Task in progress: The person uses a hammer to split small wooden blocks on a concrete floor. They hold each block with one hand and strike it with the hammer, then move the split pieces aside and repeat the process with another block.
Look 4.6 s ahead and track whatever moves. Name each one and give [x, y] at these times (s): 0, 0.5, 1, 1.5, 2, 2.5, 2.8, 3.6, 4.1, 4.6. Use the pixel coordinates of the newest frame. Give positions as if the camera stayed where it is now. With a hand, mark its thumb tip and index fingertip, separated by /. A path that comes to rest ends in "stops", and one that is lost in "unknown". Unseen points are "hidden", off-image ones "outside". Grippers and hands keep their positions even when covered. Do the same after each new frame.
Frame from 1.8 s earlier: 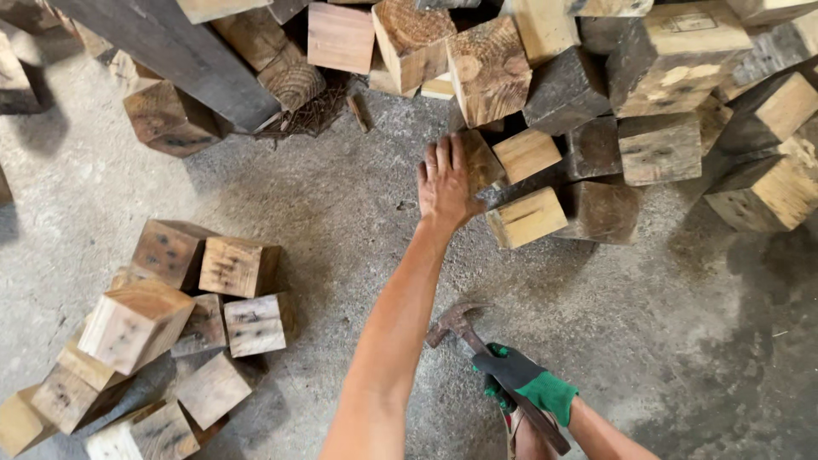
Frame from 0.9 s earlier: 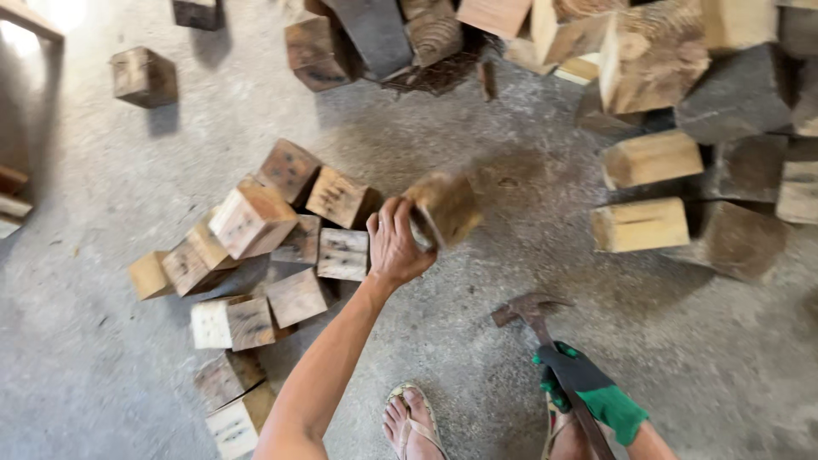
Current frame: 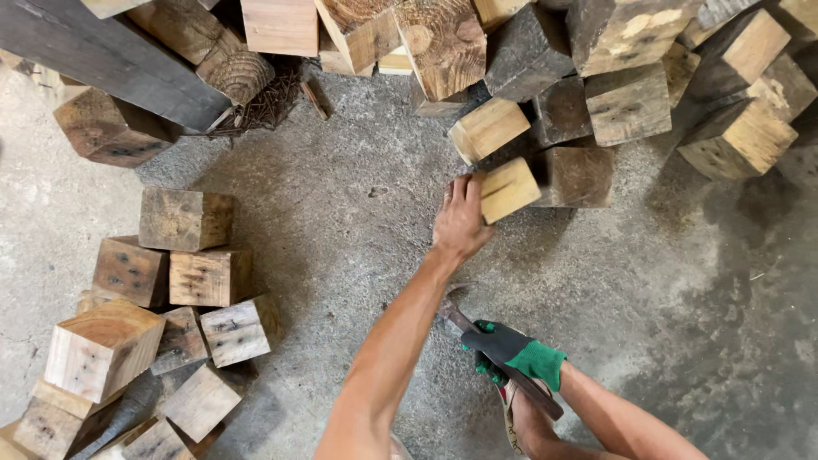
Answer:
rusty claw hammer: [488, 348] [484, 344] [480, 342] [488, 336] [487, 342] [488, 345] [490, 346] [495, 347] [469, 269] [439, 241]
yellow wooden block: [506, 189] [360, 248] [222, 216] stops
tan wooden block with nails: [489, 129] [489, 129] [489, 129] [493, 121] [368, 266] [362, 297] [335, 326] [374, 266] [392, 268] [392, 255]
left hand: [490, 234]/[484, 177] [351, 280]/[341, 251] [261, 251]/[206, 232] [475, 160]/[472, 102] [341, 230]/[367, 235] [348, 251]/[337, 258] [347, 282]/[328, 262] [388, 296]/[346, 242] [387, 269]/[365, 222] [390, 268]/[358, 215]
right hand: [466, 338]/[472, 348] [466, 337]/[469, 350] [462, 336]/[466, 348] [466, 331]/[471, 344] [473, 337]/[474, 349] [473, 339]/[479, 354] [475, 342]/[470, 344] [476, 345]/[477, 343] [452, 280]/[453, 256] [425, 250]/[428, 223]

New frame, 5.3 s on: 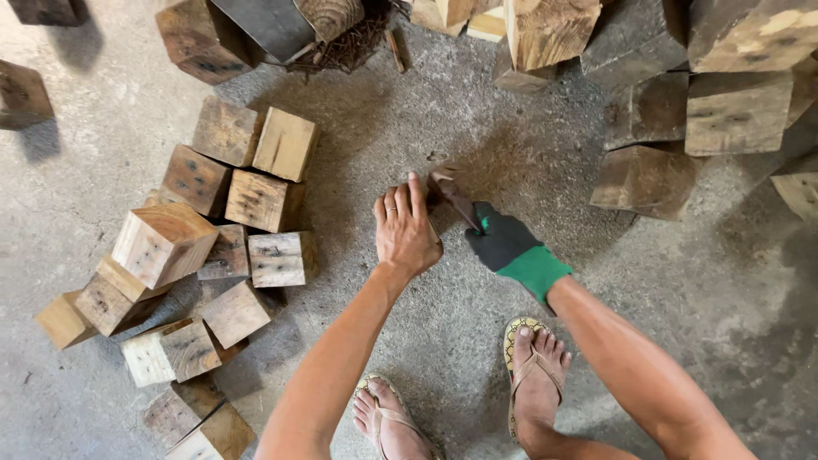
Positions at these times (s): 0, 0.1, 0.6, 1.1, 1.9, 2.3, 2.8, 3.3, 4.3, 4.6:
rusty claw hammer: [481, 227] [488, 245] [449, 340] [42, 451] [223, 370] [266, 336] [124, 423] outside [190, 384] [212, 354]
tan wooden block with nails: [431, 224] [431, 234] [398, 236] [383, 232] [383, 230] [384, 232] [386, 231] [384, 231] stops
left hand: [425, 236]/[407, 174] [427, 235]/[404, 174] [424, 261]/[370, 205] [419, 258]/[375, 205] [419, 257]/[377, 203] [423, 258]/[380, 204] [429, 255]/[378, 197] [430, 249]/[381, 198] [431, 249]/[380, 195] [433, 243]/[383, 188]
right hand: [467, 231]/[475, 209] [476, 239]/[483, 221] [508, 262]/[513, 263] [466, 240]/[468, 229] [521, 230]/[524, 223] [491, 238]/[501, 234] [473, 246]/[484, 233] [481, 232]/[486, 227] [495, 237]/[504, 232] [477, 223]/[485, 219]

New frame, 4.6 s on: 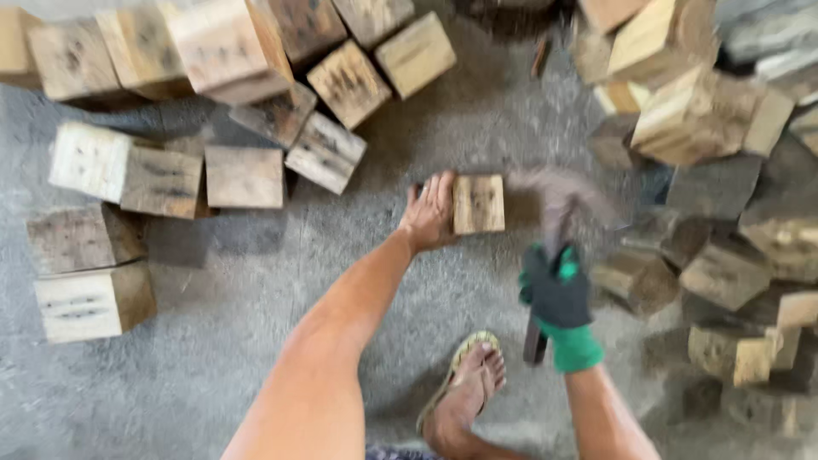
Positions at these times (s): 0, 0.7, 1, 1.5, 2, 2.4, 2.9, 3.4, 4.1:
rusty claw hammer: [552, 249] [704, 258] [564, 243] [602, 282] [519, 357] [537, 375] [602, 421] [602, 421] [492, 357]
tan wooden block with nails: [478, 204] [478, 205] [479, 205] [484, 207] [470, 214] [385, 174] [412, 178] [397, 140] [397, 140]
brown dark-stained wooden block: [635, 281] [635, 281] [635, 281] [635, 281] [635, 281] [635, 281] [651, 301] [614, 369] [493, 239]
left hand: [459, 240]/[453, 169] [453, 244]/[451, 174] [456, 236]/[452, 169] [455, 244]/[455, 175] [439, 242]/[442, 171] [353, 201]/[352, 128] [395, 220]/[400, 153] [510, 370]/[553, 306] [468, 214]/[466, 225]
right hand: [533, 249]/[541, 251] [559, 248]/[562, 255] [528, 255]/[538, 256] [520, 262]/[528, 264] [479, 309]/[484, 314] [453, 336]/[459, 341] [596, 290]/[666, 316] [631, 367]/[595, 295] [461, 331]/[498, 300]

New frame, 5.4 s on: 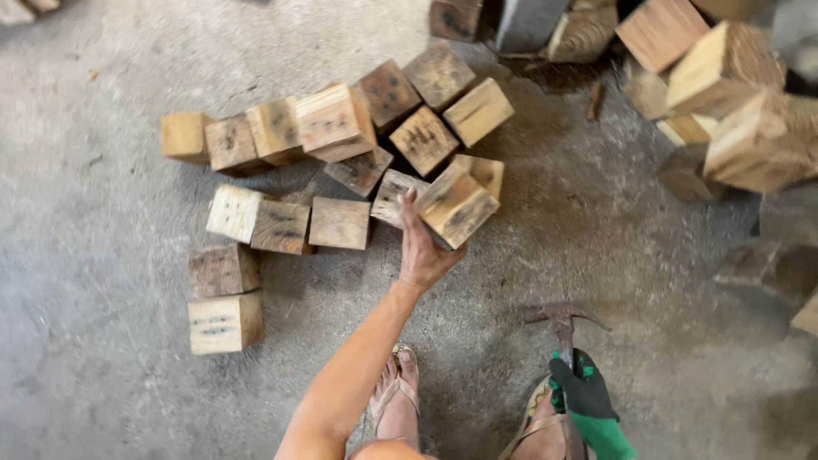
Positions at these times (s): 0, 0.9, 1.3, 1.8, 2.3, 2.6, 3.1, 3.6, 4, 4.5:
rusty claw hammer: [567, 364] [480, 223] [530, 253] [539, 228] [449, 204] [540, 217] [593, 219] [527, 210] [475, 206] [534, 208]
brown dark-stained wooden block: [456, 206] [456, 194] [459, 185] [437, 184] [435, 178] [439, 180] [439, 180] [444, 175] [445, 178] [443, 194]
left hand: [464, 244]/[404, 197] [474, 229]/[420, 177] [465, 225]/[414, 164] [431, 231]/[406, 156] [429, 225]/[403, 154] [433, 228]/[406, 156] [434, 229]/[404, 156] [442, 228]/[406, 153] [441, 231]/[405, 157] [428, 240]/[411, 164]
right hand: [555, 360]/[555, 361] [518, 243]/[529, 224] [641, 254]/[661, 234] [570, 265]/[577, 240] [497, 229]/[502, 222] [590, 235]/[595, 215] [541, 217]/[545, 202] [570, 232]/[566, 222] [511, 219]/[528, 213] [591, 237]/[599, 225]

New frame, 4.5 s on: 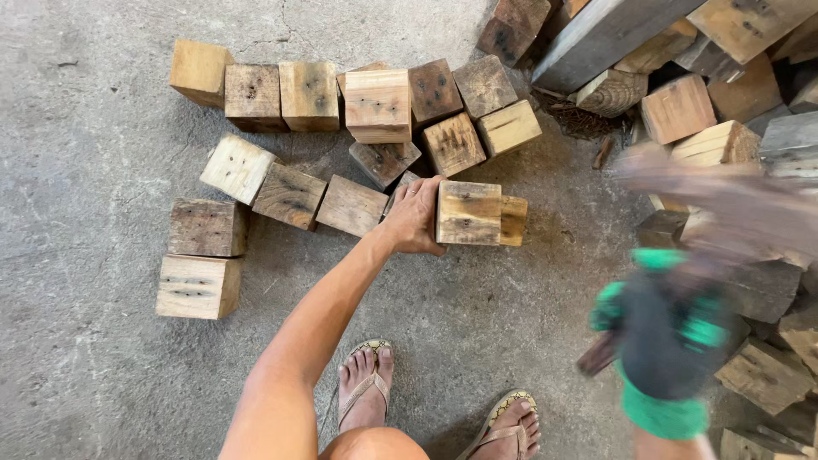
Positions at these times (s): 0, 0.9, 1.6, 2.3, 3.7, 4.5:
rusty claw hammer: [690, 275] [529, 233] [594, 225] [568, 282] [580, 330] [664, 338]
brown dark-stained wooden block: [468, 212] [469, 205] [469, 203] [459, 212] [538, 271] [541, 270]
left hand: [442, 252]/[445, 177] [447, 251]/[445, 174] [446, 235]/[448, 164] [444, 251]/[434, 180] [516, 302]/[518, 239] [517, 298]/[519, 237]
right hand: [631, 290]/[640, 281] [525, 237]/[536, 235] [576, 245]/[576, 247] [547, 290]/[554, 291] [575, 334]/[581, 337] [638, 351]/[645, 352]

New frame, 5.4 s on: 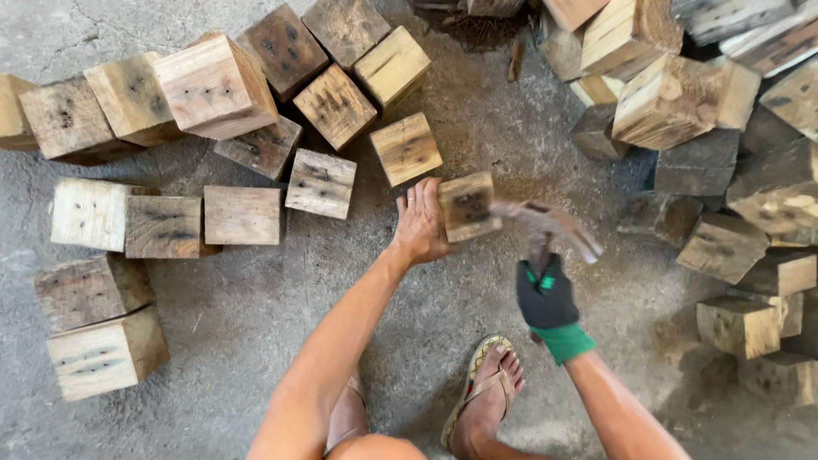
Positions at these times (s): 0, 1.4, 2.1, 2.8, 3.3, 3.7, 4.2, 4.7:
rusty claw hammer: [539, 256] [590, 247] [599, 281] [666, 288] [589, 238] [521, 244] [513, 258] [702, 347]
right hand: [526, 264]/[538, 263] [560, 266]/[569, 265] [558, 282]/[570, 278] [605, 277]/[584, 269] [562, 268]/[565, 265] [512, 258]/[528, 257] [511, 267]/[525, 262] [559, 287]/[567, 266]

